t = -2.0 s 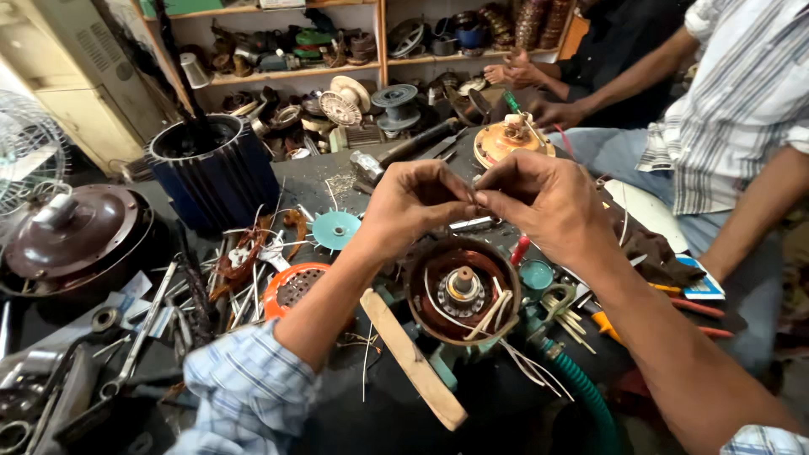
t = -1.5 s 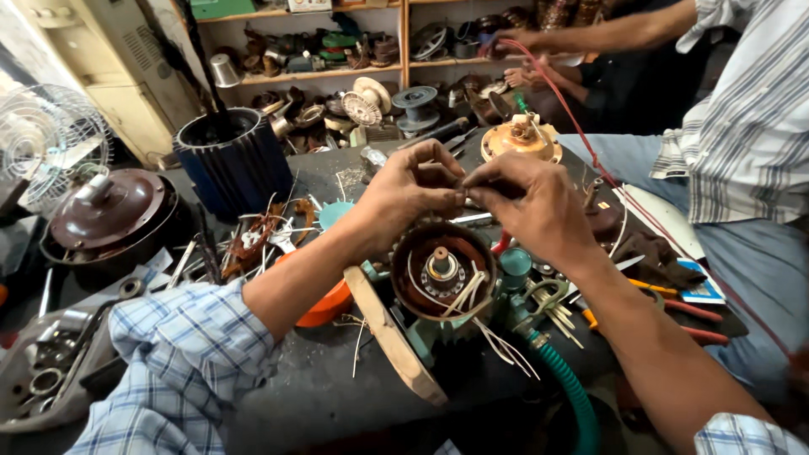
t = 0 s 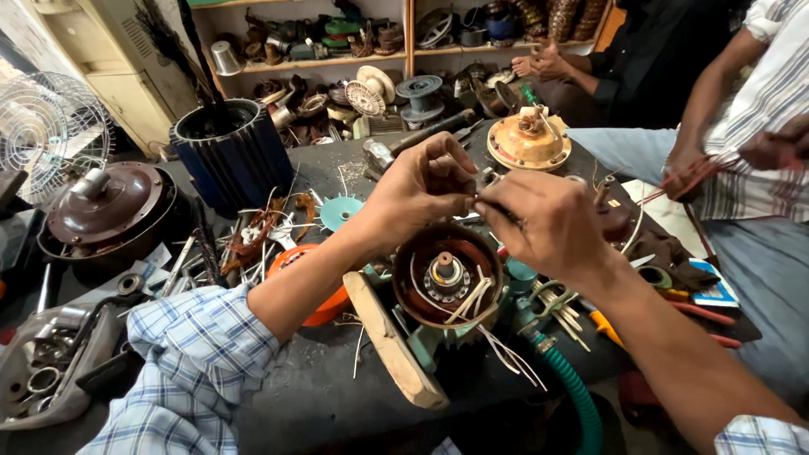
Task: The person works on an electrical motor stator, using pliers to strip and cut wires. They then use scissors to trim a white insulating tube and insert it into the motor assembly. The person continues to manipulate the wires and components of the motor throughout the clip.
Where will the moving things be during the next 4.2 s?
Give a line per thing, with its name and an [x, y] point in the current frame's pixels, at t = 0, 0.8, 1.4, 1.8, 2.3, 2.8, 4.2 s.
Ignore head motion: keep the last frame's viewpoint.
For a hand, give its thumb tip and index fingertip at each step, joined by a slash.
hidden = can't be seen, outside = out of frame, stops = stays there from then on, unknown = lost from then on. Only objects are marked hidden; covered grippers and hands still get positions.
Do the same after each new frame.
thin copper wire: [477, 196] [478, 196] [479, 195] [485, 199] [482, 200] [483, 198] [491, 208]
right hand: [479, 206]/[484, 192] [480, 204]/[491, 194] [492, 203]/[493, 191] [497, 195]/[491, 191] [489, 210]/[500, 202] [495, 211]/[501, 192] [505, 212]/[490, 212]

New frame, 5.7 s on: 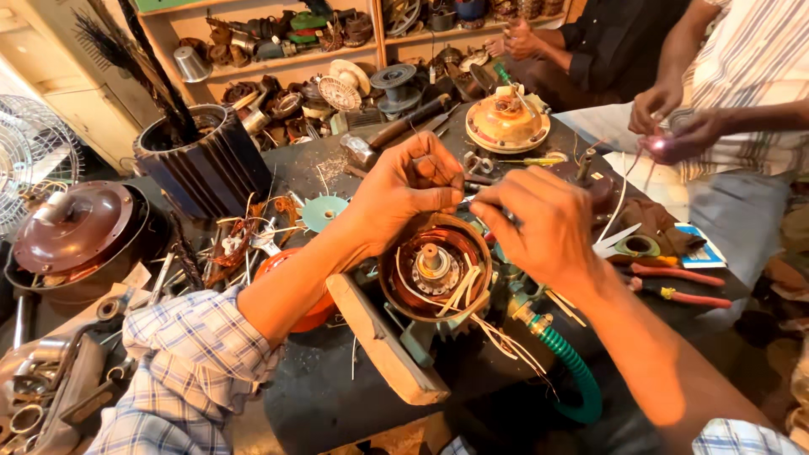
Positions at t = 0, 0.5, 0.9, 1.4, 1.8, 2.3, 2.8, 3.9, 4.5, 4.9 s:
red-handled pliers: [655, 281] [655, 281] [649, 277] [650, 285] [683, 306] [543, 221] [548, 248] [535, 224] [566, 254] [534, 220]
left hand: [460, 198]/[451, 169] [463, 192]/[462, 167] [469, 193]/[471, 165] [455, 204]/[470, 166] [456, 208]/[469, 168] [456, 208]/[470, 167] [459, 209]/[474, 160] [458, 207]/[467, 159] stops
right hand: [471, 204]/[486, 199] [634, 236]/[642, 221] [644, 291]/[643, 265] [678, 324]/[671, 288] [692, 341]/[682, 300] [594, 280]/[572, 232] [593, 299]/[572, 281] [611, 261]/[588, 232] [619, 308]/[600, 296] [620, 236]/[595, 213]

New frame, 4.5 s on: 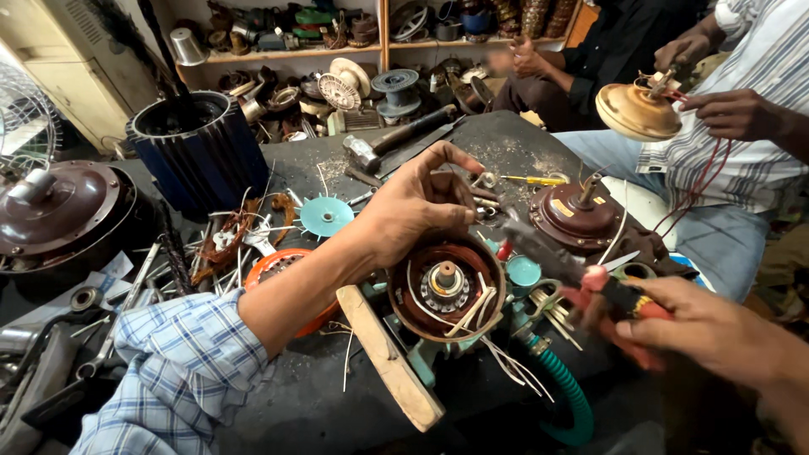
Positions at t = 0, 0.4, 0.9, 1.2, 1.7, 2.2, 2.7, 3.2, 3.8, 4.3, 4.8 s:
red-handled pliers: [582, 278] [571, 247] [568, 238] [565, 243] [554, 268] [578, 267] [569, 241] [564, 245] [557, 261] [560, 266] [571, 244]
right hand: [618, 330]/[598, 317] [628, 261]/[604, 236] [602, 254]/[627, 219] [596, 263]/[614, 227] [619, 321]/[582, 285] [620, 326]/[588, 282] [609, 272]/[587, 234] [612, 277]/[599, 252] [604, 301]/[574, 270] [602, 312]/[577, 282] [635, 291]/[602, 244]

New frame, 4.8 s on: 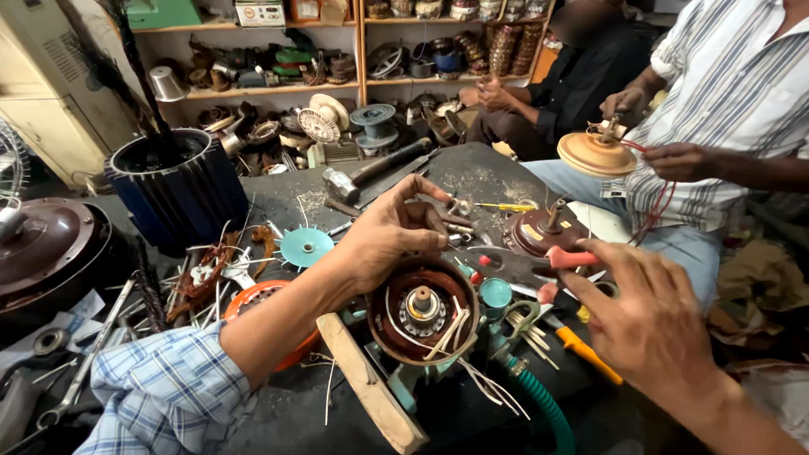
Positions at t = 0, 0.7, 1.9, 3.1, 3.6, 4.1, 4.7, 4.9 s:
red-handled pliers: [537, 269] [524, 267] [524, 285] [537, 266] [543, 268] [533, 267] [536, 291] [541, 291]
right hand: [600, 311]/[567, 268] [581, 299]/[560, 273] [564, 328]/[534, 285] [600, 289]/[561, 252] [607, 296]/[574, 260] [587, 291]/[562, 257] [573, 331]/[552, 302] [578, 329]/[565, 310]

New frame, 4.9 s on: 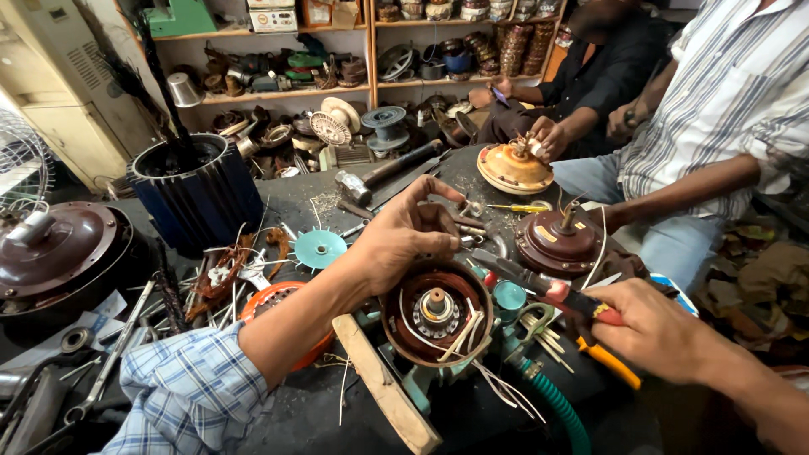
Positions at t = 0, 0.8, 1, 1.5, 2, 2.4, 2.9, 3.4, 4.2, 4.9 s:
red-handled pliers: [551, 291] [557, 280] [548, 265] [539, 267] [605, 291] [549, 316] [537, 339] stops
thin copper wire: [461, 246] [459, 241] [460, 241] [459, 242] [454, 229] [454, 229] [455, 227] [453, 226] [444, 232] [453, 248]
small silver cylindrical capacitor: hidden hidden hidden hidden [553, 277] [553, 277] [544, 273] [535, 270] [509, 211] hidden
left hand: [455, 244]/[458, 202] [452, 243]/[455, 201] [453, 244]/[454, 202] [451, 244]/[454, 200] [450, 232]/[466, 185] [449, 229]/[466, 184] [447, 229]/[466, 176] [446, 227]/[460, 171] [431, 237]/[462, 173] [445, 257]/[478, 196]
right hand: [589, 328]/[576, 310] [608, 324]/[572, 277] [612, 297]/[577, 260] [598, 308]/[574, 278] [610, 327]/[618, 300] [556, 330]/[566, 311] [541, 277]/[539, 269] [544, 276]/[524, 256] [555, 241]/[552, 222] [472, 257]/[464, 236]

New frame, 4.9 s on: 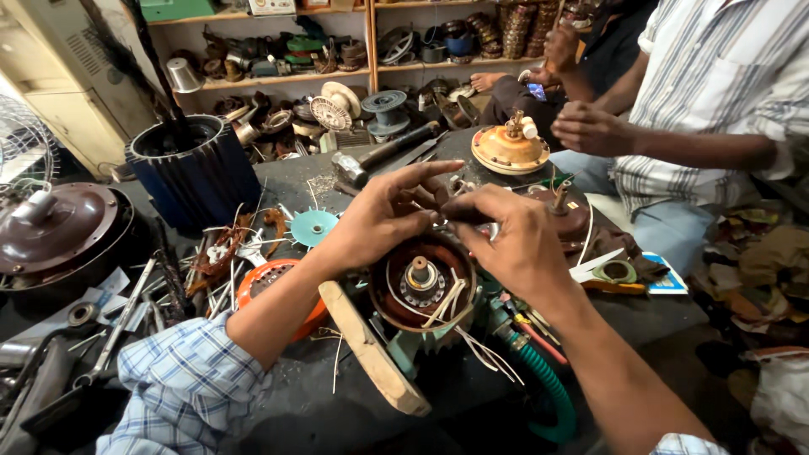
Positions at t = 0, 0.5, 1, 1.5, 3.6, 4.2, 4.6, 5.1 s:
thin copper wire: [437, 216] [440, 205] [454, 198] [448, 193] hidden [447, 185] hidden hidden
left hand: [430, 226]/[462, 164] [436, 205]/[459, 162] [448, 197]/[456, 175] [468, 173]/[490, 158] unknown
right hand: [456, 224]/[448, 204] [433, 227]/[451, 203] [428, 227]/[434, 205] [427, 230]/[425, 214] [430, 234]/[427, 230] [428, 233]/[425, 228] [436, 226]/[434, 210] [430, 230]/[426, 210]

